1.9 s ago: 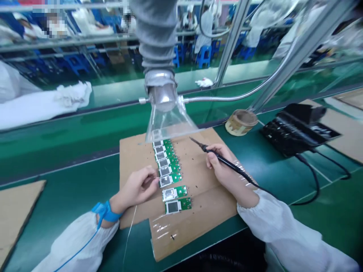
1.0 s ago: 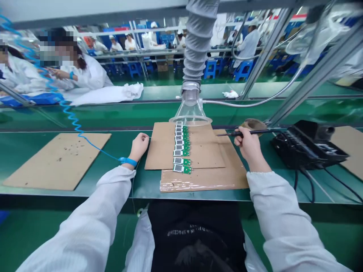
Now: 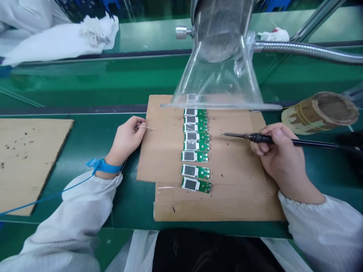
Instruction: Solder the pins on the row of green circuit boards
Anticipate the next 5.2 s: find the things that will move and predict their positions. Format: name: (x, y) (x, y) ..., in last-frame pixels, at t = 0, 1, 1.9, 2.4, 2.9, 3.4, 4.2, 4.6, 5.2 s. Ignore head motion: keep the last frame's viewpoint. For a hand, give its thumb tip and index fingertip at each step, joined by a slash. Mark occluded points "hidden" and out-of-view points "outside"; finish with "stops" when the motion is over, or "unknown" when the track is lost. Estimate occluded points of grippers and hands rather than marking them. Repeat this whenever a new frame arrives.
black soldering iron: (272, 140) (272, 142) (272, 143) (272, 143) (262, 143) (266, 145) (241, 156) (238, 158) (237, 158)
thin solder wire: (146, 128) (145, 132) (159, 160) (170, 183) (145, 184) (156, 165) stops
left hand: (144, 125)/(145, 124) (142, 123)/(145, 123) (188, 190)/(188, 171) (177, 177)/(181, 172) (178, 156)/(184, 155) (180, 143)/(181, 148) (186, 150)/(182, 150) stops
right hand: (267, 130)/(263, 135) (270, 129)/(263, 134) (268, 133)/(256, 137) (272, 131)/(264, 137) (261, 134)/(255, 138) (260, 133)/(255, 137) (233, 151)/(234, 154) (230, 153)/(229, 156) (229, 154)/(229, 157)

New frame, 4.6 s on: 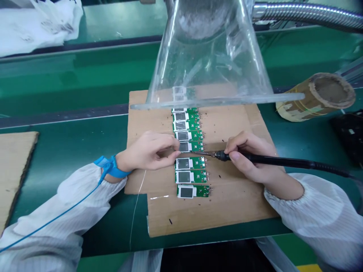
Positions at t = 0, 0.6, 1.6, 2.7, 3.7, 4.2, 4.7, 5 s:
black soldering iron: (238, 157) (237, 157) (238, 158) (246, 144) (236, 150) (243, 148) (245, 135) (245, 135)
thin solder wire: (143, 178) (143, 179) (144, 178) (147, 172) (148, 172) (154, 165) (148, 170) (147, 170)
left hand: (178, 152)/(175, 154) (179, 152)/(176, 154) (180, 151)/(177, 154) (179, 141)/(177, 142) (179, 141)/(176, 142) (174, 131)/(175, 132) (175, 128)/(175, 133) (176, 133)/(174, 136)
right hand: (228, 152)/(228, 155) (227, 153)/(228, 156) (228, 153)/(228, 156) (235, 136)/(234, 138) (225, 145)/(225, 147) (235, 139)/(234, 144) (229, 134)/(233, 126) (227, 134)/(231, 127)

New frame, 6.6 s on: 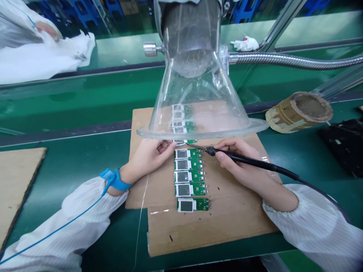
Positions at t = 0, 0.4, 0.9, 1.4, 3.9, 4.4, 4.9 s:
black soldering iron: (227, 154) (229, 154) (232, 153) (253, 140) (264, 150) (267, 148) (270, 144)
thin solder wire: (147, 183) (146, 182) (148, 181) (148, 184) (121, 207) (190, 235) (188, 227)
plain cardboard sheet: (190, 155) (190, 155) (190, 155) (190, 155) (192, 167) stops
taped cardboard sheet: (213, 227) (213, 227) (213, 227) (213, 227) (213, 244) (214, 239) (214, 239)
green circuit board with screen: (193, 205) (193, 205) (193, 205) (193, 205) (193, 205) (197, 214) (188, 197)
green circuit board with screen: (185, 142) (185, 142) (185, 141) (188, 146) (189, 156) stops
left hand: (174, 144)/(170, 149) (174, 144)/(170, 147) (172, 140)/(169, 146) (175, 141)/(175, 141) (124, 151)/(124, 150) (192, 241)/(196, 221) (180, 214)/(180, 198)
right hand: (216, 153)/(215, 148) (218, 151)/(218, 148) (222, 148)/(222, 147) (244, 135)/(242, 136) (244, 150)/(248, 130) (248, 149)/(250, 130) (250, 145)/(253, 128)

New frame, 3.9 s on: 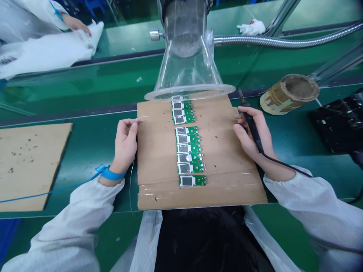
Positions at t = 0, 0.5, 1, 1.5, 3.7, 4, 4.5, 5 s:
black soldering iron: (251, 125) (253, 123) (256, 119) (256, 118) (226, 126) (221, 127) stops
thin solder wire: (133, 166) (184, 186) (184, 182) (183, 178) (149, 139) stops
green circuit board with screen: (193, 181) (192, 180) (185, 166) (192, 180) (192, 174) stops
left hand: (135, 124)/(135, 124) (186, 189)/(190, 178) (178, 171)/(178, 160) (186, 184)/(186, 176) (173, 121)/(172, 121) (172, 121)/(173, 120) (172, 121)/(173, 121) (174, 122)/(174, 123)
right hand: (234, 126)/(239, 108) (237, 124)/(240, 108) (240, 121)/(244, 106) (242, 119)/(244, 106) (210, 125)/(212, 125) (210, 126)/(209, 126) (210, 128)/(210, 125) (208, 129)/(208, 126)

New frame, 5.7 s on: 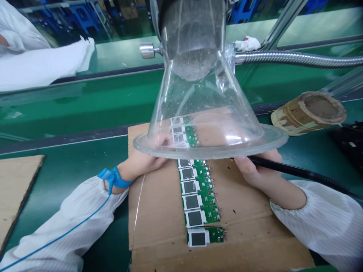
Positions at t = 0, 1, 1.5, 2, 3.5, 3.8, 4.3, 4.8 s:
black soldering iron: (250, 159) (241, 156) (235, 158) (241, 157) (245, 146) (249, 151) (261, 151) (238, 139)
thin solder wire: (143, 181) (143, 181) (143, 181) (144, 181) (139, 211) (142, 215) (148, 189) (145, 179)
green circuit board with screen: (187, 148) (187, 149) (188, 151) (188, 150) (192, 164) stops
green circuit board with screen: (185, 138) (185, 138) (185, 138) (185, 138) (187, 149) stops
right hand: (231, 154)/(230, 152) (220, 151)/(219, 149) (217, 152)/(214, 149) (221, 151)/(221, 153) (237, 144)/(230, 138) (241, 147)/(233, 140) (250, 145)/(242, 143) (227, 130)/(229, 140)

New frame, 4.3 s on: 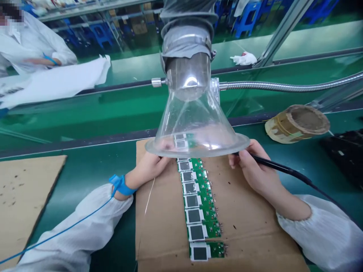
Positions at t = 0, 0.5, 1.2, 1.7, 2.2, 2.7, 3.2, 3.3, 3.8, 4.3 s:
black soldering iron: (250, 156) (230, 146) (222, 154) (221, 154) (228, 153) (225, 154) (228, 155) (228, 154) (246, 157) (356, 159)
thin solder wire: (153, 186) (150, 178) (149, 174) (149, 175) (150, 175) (150, 176) (150, 175) (150, 175) (151, 176) (155, 177)
left hand: (174, 151)/(175, 156) (174, 149)/(172, 153) (174, 146)/(170, 150) (175, 147)/(171, 150) (176, 145)/(171, 149) (175, 146)/(172, 148) (176, 145)/(171, 150) (176, 145)/(172, 149) (175, 145)/(171, 149) (177, 146)/(179, 145)
right hand: (240, 151)/(234, 149) (220, 138)/(224, 146) (211, 153)/(217, 154) (212, 156)/(216, 157) (221, 150)/(226, 158) (212, 156)/(220, 159) (215, 154)/(219, 157) (215, 153)/(218, 157) (225, 149)/(224, 150) (357, 149)/(352, 145)

